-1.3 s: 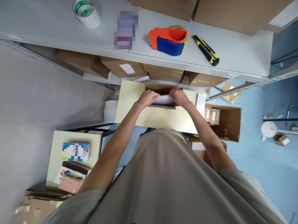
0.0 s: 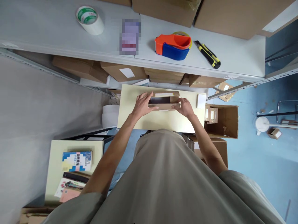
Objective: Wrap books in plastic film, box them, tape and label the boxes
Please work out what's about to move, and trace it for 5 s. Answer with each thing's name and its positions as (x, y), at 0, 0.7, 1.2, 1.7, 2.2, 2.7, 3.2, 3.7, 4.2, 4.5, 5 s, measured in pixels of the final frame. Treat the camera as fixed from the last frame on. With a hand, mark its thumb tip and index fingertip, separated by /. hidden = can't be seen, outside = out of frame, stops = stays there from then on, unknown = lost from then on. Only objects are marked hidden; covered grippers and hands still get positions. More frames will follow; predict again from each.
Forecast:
small cardboard box with white labels: (164, 101) (163, 102) (164, 107) stops
orange and blue tape dispenser: (173, 46) (173, 46) (173, 46) (173, 46) (172, 46) (169, 82) (161, 99) (156, 108) (156, 111) (157, 113) (176, 111)
left hand: (156, 107)/(154, 92) (150, 103)/(149, 99) (151, 108)/(152, 105) (150, 101)/(152, 98) (163, 55)/(165, 53) (160, 98)/(158, 96) (159, 109)/(157, 110) (146, 100)/(148, 103) (149, 102)/(150, 106) (149, 103)/(150, 107) (139, 105)/(140, 108)
right hand: (174, 106)/(176, 101) (177, 102)/(175, 99) (177, 108)/(174, 105) (179, 103)/(177, 98) (166, 48)/(173, 41) (166, 88)/(166, 85) (158, 104)/(159, 104) (156, 115)/(159, 112) (156, 118)/(159, 113) (155, 118)/(160, 115) (169, 115)/(184, 117)

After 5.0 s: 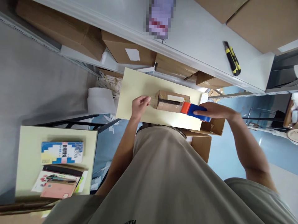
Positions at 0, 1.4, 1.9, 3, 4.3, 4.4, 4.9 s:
orange and blue tape dispenser: (195, 111) (175, 100) (172, 103) (213, 109) (194, 109) (191, 109) (193, 107)
left hand: (154, 98)/(152, 101) (157, 103)/(156, 98) (163, 106)/(164, 99) (163, 107)/(163, 101) (154, 102)/(153, 99) (154, 102)/(154, 99) (158, 99)/(157, 93)
right hand: (190, 115)/(200, 118) (166, 100)/(180, 104) (161, 103)/(176, 103) (210, 109)/(218, 114) (194, 111)/(198, 110) (191, 111)/(194, 109) (194, 108)/(195, 110)

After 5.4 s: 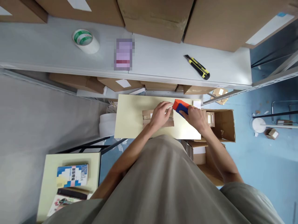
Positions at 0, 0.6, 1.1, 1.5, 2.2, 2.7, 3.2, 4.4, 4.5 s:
small cardboard box with white labels: (158, 118) (157, 118) (151, 108) (148, 113) stops
orange and blue tape dispenser: (182, 108) (178, 112) (176, 109) (171, 120) (169, 137) (175, 141) (169, 140) (177, 126) (177, 125)
left hand: (170, 107)/(174, 105) (147, 120)/(145, 119) (139, 116)/(140, 114) (137, 126)/(137, 122) (159, 142)/(162, 136) (166, 146)/(169, 144) (161, 146)/(164, 142) (152, 124)/(152, 126) (152, 124)/(151, 126)
right hand: (181, 111)/(187, 111) (176, 109)/(178, 116) (173, 109)/(175, 114) (170, 121)/(170, 124) (167, 142)/(170, 137) (175, 147)/(175, 140) (169, 146)/(169, 137) (176, 130)/(180, 125) (175, 130)/(179, 125)

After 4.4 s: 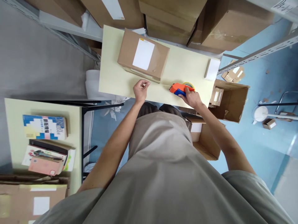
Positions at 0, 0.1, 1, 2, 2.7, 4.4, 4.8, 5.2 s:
small cardboard box with white labels: (143, 55) (143, 55) (147, 57) (146, 59) (144, 62) (145, 64) (143, 64) (139, 59)
orange and blue tape dispenser: (182, 89) (181, 88) (181, 90) (179, 71) (155, 88) (183, 76) (181, 66) (179, 52)
left hand: (149, 81)/(149, 83) (149, 80)/(148, 83) (157, 69)/(155, 74) (150, 78)/(139, 73) (163, 63)/(145, 48) (163, 88)/(161, 72) (161, 88)/(162, 70) (164, 68)/(163, 67)
right hand: (179, 93)/(185, 90) (178, 92)/(184, 89) (178, 95)/(181, 91) (178, 77)/(179, 70) (155, 93)/(151, 94) (182, 81)/(184, 76) unknown

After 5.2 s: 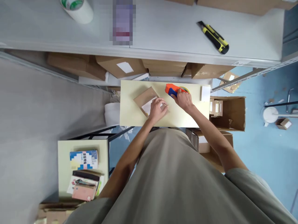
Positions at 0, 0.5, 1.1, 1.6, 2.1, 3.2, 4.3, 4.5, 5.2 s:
small cardboard box with white labels: (150, 105) (150, 105) (150, 105) (152, 105) (160, 99) (166, 105) (169, 97) stops
orange and blue tape dispenser: (176, 91) (166, 67) (167, 24) stops
left hand: (167, 106)/(166, 104) (158, 77)/(161, 74) (159, 78)/(166, 68) (154, 87)/(148, 85) (143, 95)/(142, 100) (155, 104)/(153, 108) (168, 99)/(171, 94) (176, 100)/(179, 96) (198, 100)/(202, 95)
right hand: (172, 94)/(179, 92) (163, 77)/(170, 70) (169, 34)/(170, 15) (174, 107)/(168, 112) (182, 100)/(174, 99) (179, 102)/(178, 106) (197, 101)/(201, 90) (200, 101)/(200, 92) (209, 81)/(207, 83)

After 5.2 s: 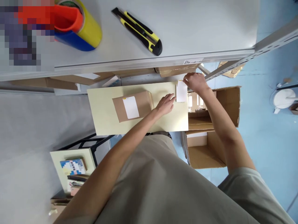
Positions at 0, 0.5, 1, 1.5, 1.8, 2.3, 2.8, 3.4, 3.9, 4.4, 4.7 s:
white adhesive label: (182, 91) (182, 81) (183, 78) (176, 90) (149, 101) (122, 118) (84, 130) (77, 133) (82, 134) (92, 131) (105, 124)
left hand: (172, 105)/(177, 97) (178, 100)/(179, 92) (180, 101)/(179, 90) (169, 99)/(168, 90) (136, 118)/(137, 116) (114, 131)/(114, 131) (81, 139)/(85, 138) (66, 138)/(69, 136) unknown
right hand: (182, 80)/(183, 81) (184, 70)/(182, 72) (189, 70)/(188, 72) (180, 89)/(180, 93) (157, 94)/(161, 97) (122, 116)/(125, 114) (72, 143)/(82, 141) (65, 137)/(70, 138) (67, 140)/(78, 140) (83, 137)/(91, 137) (99, 137)/(99, 137)

